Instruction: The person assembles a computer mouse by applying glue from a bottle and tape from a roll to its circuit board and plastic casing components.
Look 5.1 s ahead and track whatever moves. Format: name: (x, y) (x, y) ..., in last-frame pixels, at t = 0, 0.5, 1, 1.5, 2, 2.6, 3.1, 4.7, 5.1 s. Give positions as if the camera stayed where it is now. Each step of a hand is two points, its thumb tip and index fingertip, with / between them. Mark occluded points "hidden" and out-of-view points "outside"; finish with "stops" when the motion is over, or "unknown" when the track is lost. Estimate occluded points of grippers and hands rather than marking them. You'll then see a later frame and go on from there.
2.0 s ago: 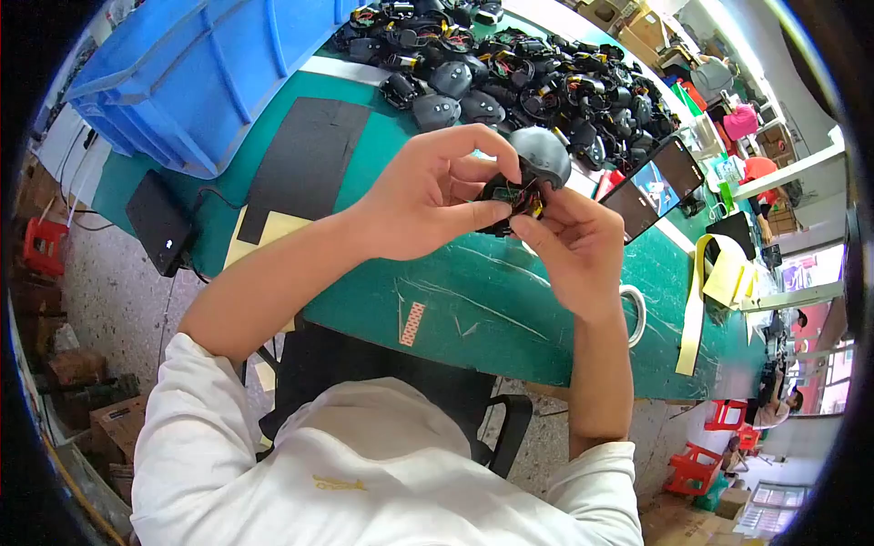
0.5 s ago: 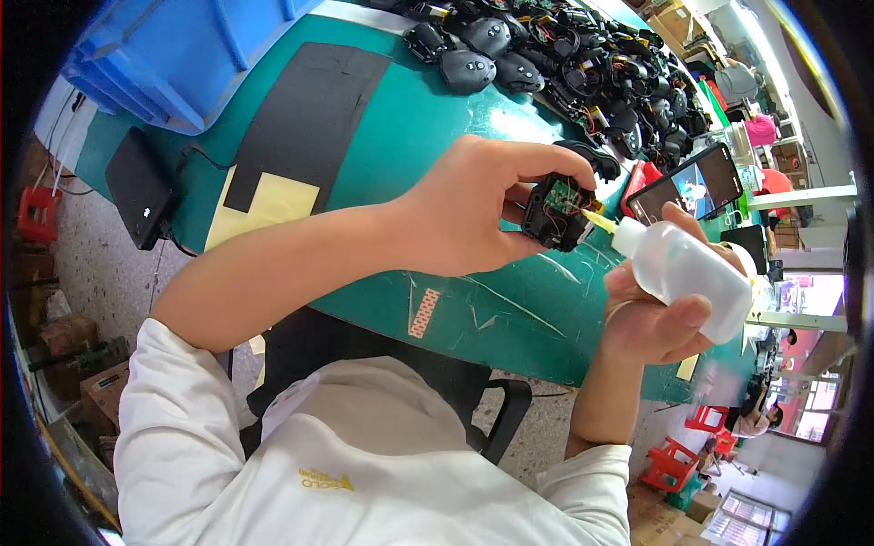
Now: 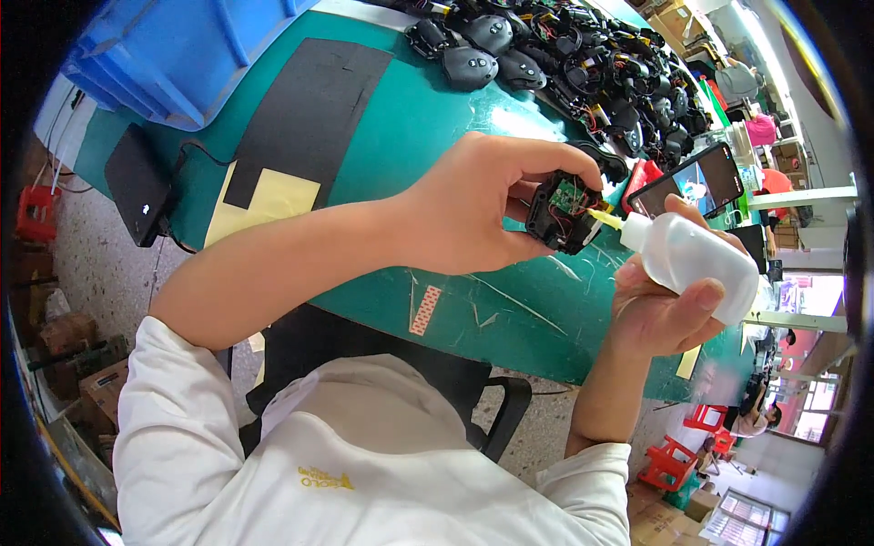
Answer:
black mouse casing with circuit board: (565, 210) (567, 215) (568, 219) (568, 210) (568, 203) (566, 197) (566, 178) (513, 106) (539, 227)
white glue bottle with yellow nozzle: (691, 263) (674, 257) (675, 254) (669, 259) (693, 264) (696, 265) (707, 268) (577, 172) (637, 176)
left hand: (550, 255)/(595, 184) (550, 260)/(597, 190) (554, 264)/(601, 195) (555, 261)/(603, 186) (554, 259)/(596, 182) (554, 254)/(597, 174) (555, 241)/(591, 156) (514, 158)/(531, 93) (504, 245)/(567, 216)
right hand: (723, 283)/(715, 220) (702, 272)/(697, 219) (700, 271)/(694, 217) (701, 276)/(694, 215) (728, 283)/(713, 224) (729, 287)/(711, 228) (732, 286)/(725, 230) (576, 192)/(568, 151) (591, 202)/(585, 162)

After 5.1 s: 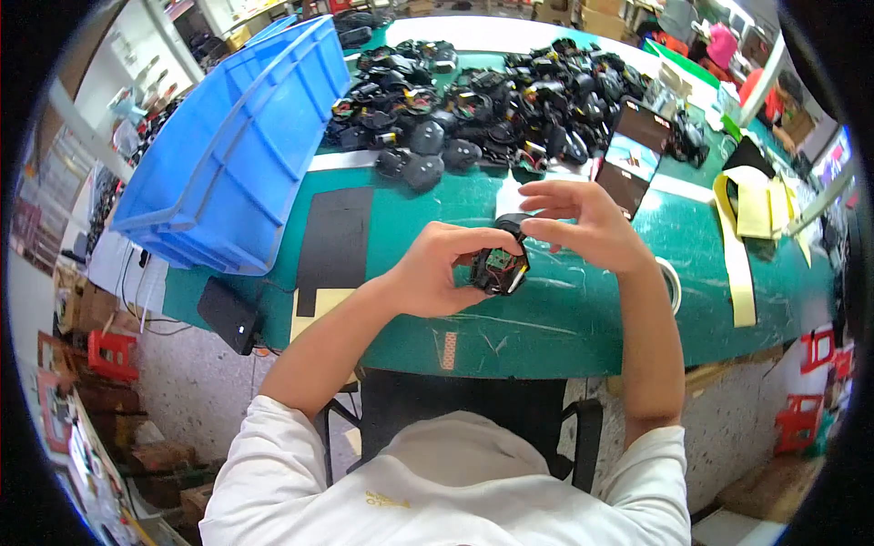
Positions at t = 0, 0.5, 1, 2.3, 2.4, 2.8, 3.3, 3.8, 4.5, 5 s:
black mouse casing with circuit board: (501, 263) (517, 251) (515, 236) (498, 228) (498, 227) (494, 227) (488, 218) (488, 220) (499, 222) (523, 225)
left hand: (485, 287)/(515, 246) (487, 278)/(511, 206) (477, 232)/(509, 224) (472, 217)/(487, 210) (470, 214)/(486, 209) (460, 211)/(485, 209) (496, 242)/(496, 195) (497, 247)/(486, 199) (496, 253)/(477, 195) (490, 241)/(520, 217)
right hand: (527, 227)/(526, 200) (534, 251)/(528, 189) (530, 240)/(533, 165) (510, 259)/(510, 195) (510, 255)/(509, 197) (506, 257)/(503, 201) (505, 244)/(502, 199) (505, 244)/(509, 207) (504, 255)/(513, 219) (491, 259)/(510, 230)

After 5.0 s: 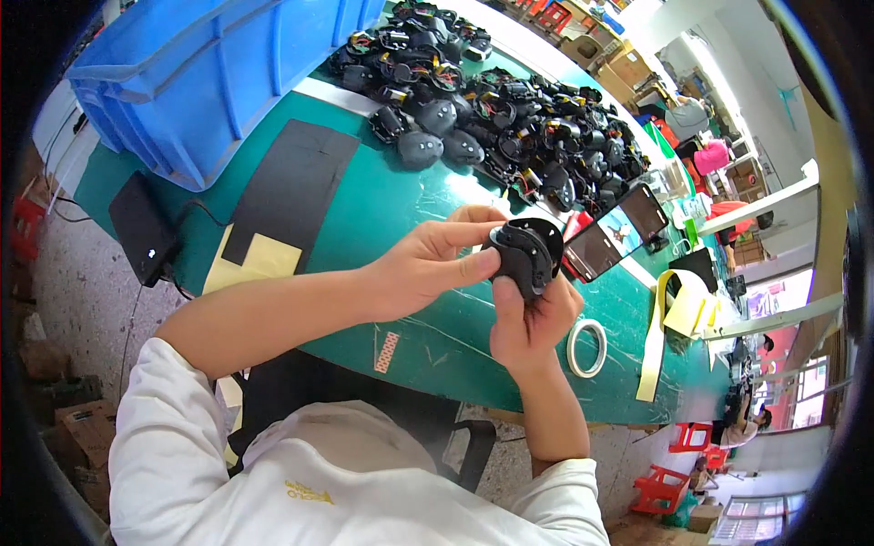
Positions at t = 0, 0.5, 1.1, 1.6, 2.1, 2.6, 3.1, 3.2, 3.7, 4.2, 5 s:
black mouse casing with circuit board: (526, 255) (482, 259) (476, 260) (477, 243) (398, 435) (378, 416) (393, 429) (396, 436) (401, 437) (402, 442) (399, 445)
roll of white tape: (587, 348) (587, 348) (587, 344) (575, 404) (466, 452) (450, 452) (454, 449) (451, 452) (446, 452) (457, 457) (453, 458)
left hand: (489, 258)/(522, 244) (469, 273)/(512, 241) (486, 275)/(490, 250) (489, 264)/(493, 222) (414, 463)/(423, 452) (393, 453)/(404, 438) (404, 462)/(406, 456) (404, 468)/(408, 468) (407, 468)/(408, 470) (405, 465)/(415, 440) (414, 450)/(411, 423)
right hand: (480, 275)/(508, 254) (470, 282)/(502, 256) (568, 347)/(581, 347) (570, 430)/(571, 426) (437, 477)/(452, 477) (417, 479)/(436, 477) (419, 471)/(433, 470) (427, 469)/(437, 461) (429, 461)/(427, 454) (439, 460)/(443, 456) (431, 459)/(436, 456)

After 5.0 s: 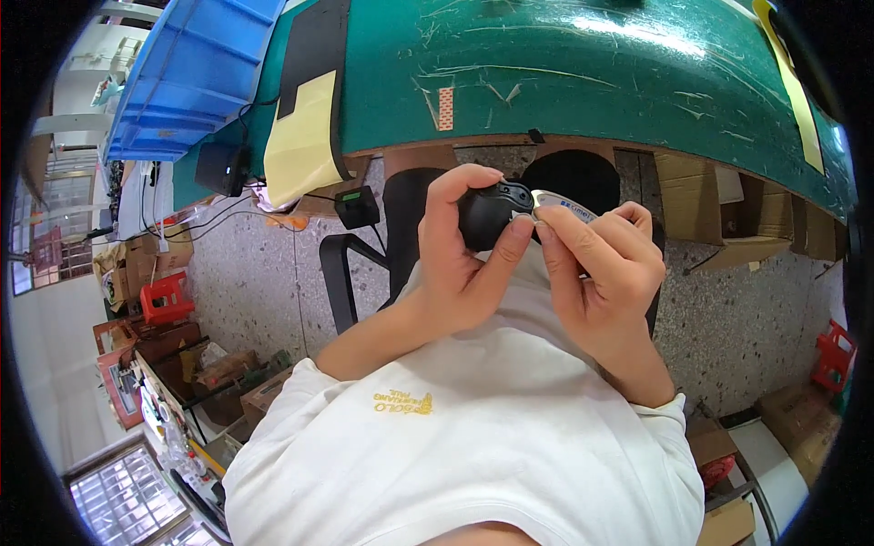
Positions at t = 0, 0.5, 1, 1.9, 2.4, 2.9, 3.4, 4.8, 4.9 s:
black mouse casing with circuit board: (493, 214) (486, 215) (466, 233) (484, 259) (478, 258) (459, 246) (447, 232) (469, 300) (462, 318)
roll of white tape: (568, 213) (567, 211) (584, 224) (587, 225) (585, 225) (584, 232) (609, 233) (563, 273) (565, 275)
left hand: (522, 223)/(491, 174) (511, 221)/(484, 173) (446, 195)/(477, 174) (501, 264)/(521, 213) (486, 226)/(518, 226) (444, 203)/(480, 202) (447, 200)/(460, 186) (494, 356)/(498, 275) (475, 368)/(493, 287)
right hand: (546, 230)/(546, 217) (541, 235)/(541, 216) (568, 274)/(526, 230) (525, 274)/(517, 251) (549, 265)/(513, 237) (575, 282)/(523, 242) (582, 280)/(534, 245) (543, 326)/(505, 311) (540, 330)/(502, 320)

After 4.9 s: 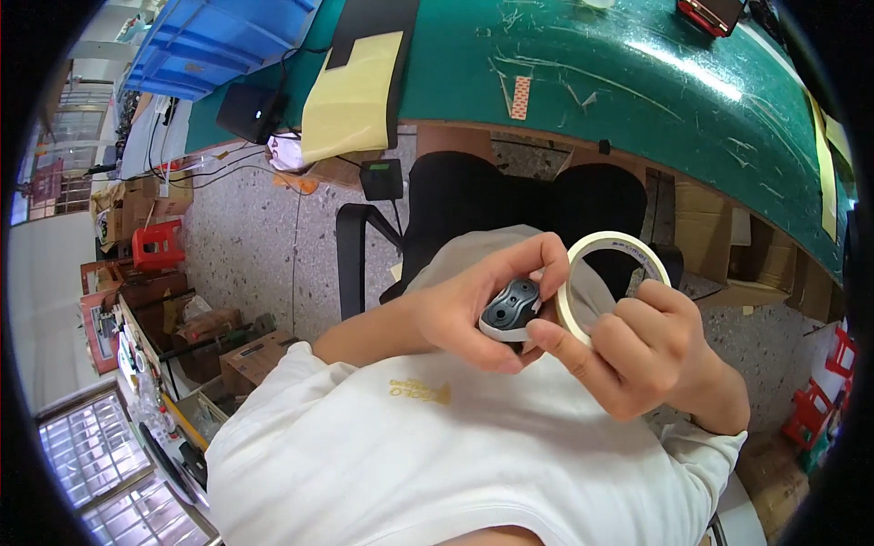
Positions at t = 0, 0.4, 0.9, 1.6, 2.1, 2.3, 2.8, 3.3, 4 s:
black mouse casing with circuit board: (511, 313) (501, 332) (504, 342) (488, 328) (473, 326) (443, 319) (487, 283) (539, 290) (536, 262)
roll of white tape: (613, 287) (581, 311) (578, 323) (572, 321) (557, 327) (607, 320) (766, 156) stops
left hand: (517, 367)/(545, 286) (501, 366)/(534, 309) (508, 348)/(528, 313) (518, 369)/(520, 325) (478, 370)/(477, 326) (439, 353)/(443, 311) (522, 313)/(516, 247) (534, 338)/(570, 225) (527, 264)/(534, 227)
right hand: (577, 336)/(550, 320) (540, 341)/(531, 329) (557, 355)/(531, 335) (543, 355)/(521, 338) (527, 372)/(489, 359) (569, 356)/(547, 336) (732, 154)/(741, 108) (534, 303)/(562, 290) (557, 271)/(567, 241)

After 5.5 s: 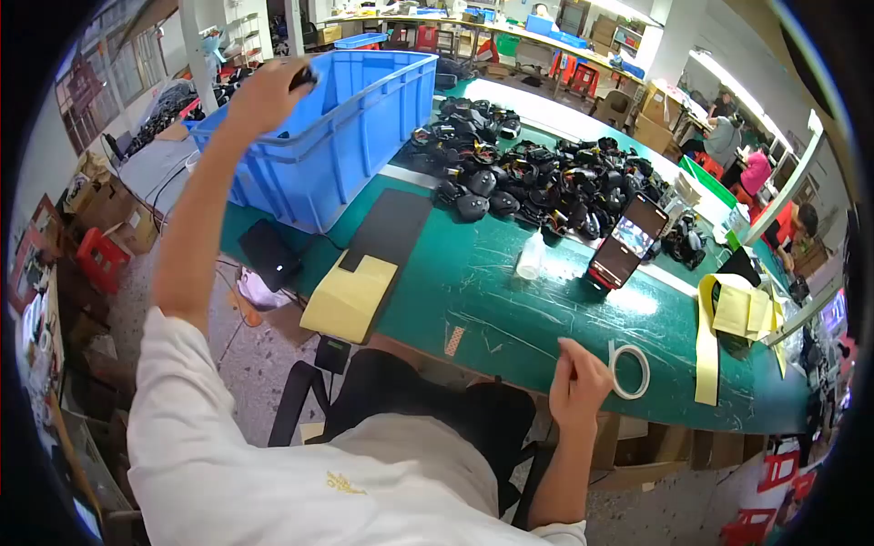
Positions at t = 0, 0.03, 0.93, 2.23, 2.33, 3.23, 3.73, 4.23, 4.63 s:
white glue bottle with yellow nozzle: (530, 257) (530, 257) (530, 257) (530, 257) (530, 257) (619, 253) (578, 259) (569, 258) (569, 258)
black mouse casing with circuit board: (462, 202) (462, 202) (487, 200) (504, 240) (506, 252) (506, 259) (517, 275) stops
left hand: (302, 99)/(304, 77) (294, 98)/(298, 80) (480, 176)/(488, 190) (495, 218)/(512, 210) (498, 227)/(516, 222) (497, 225)/(521, 234) (510, 245)/(535, 251) stops
right hand: (565, 355)/(562, 345) (564, 349)/(562, 338) (547, 349)/(551, 349) (525, 299)/(528, 270) (527, 284)/(532, 252) (615, 253)/(631, 243) (592, 266)/(611, 243) (581, 265)/(601, 240) (574, 270)/(603, 241)

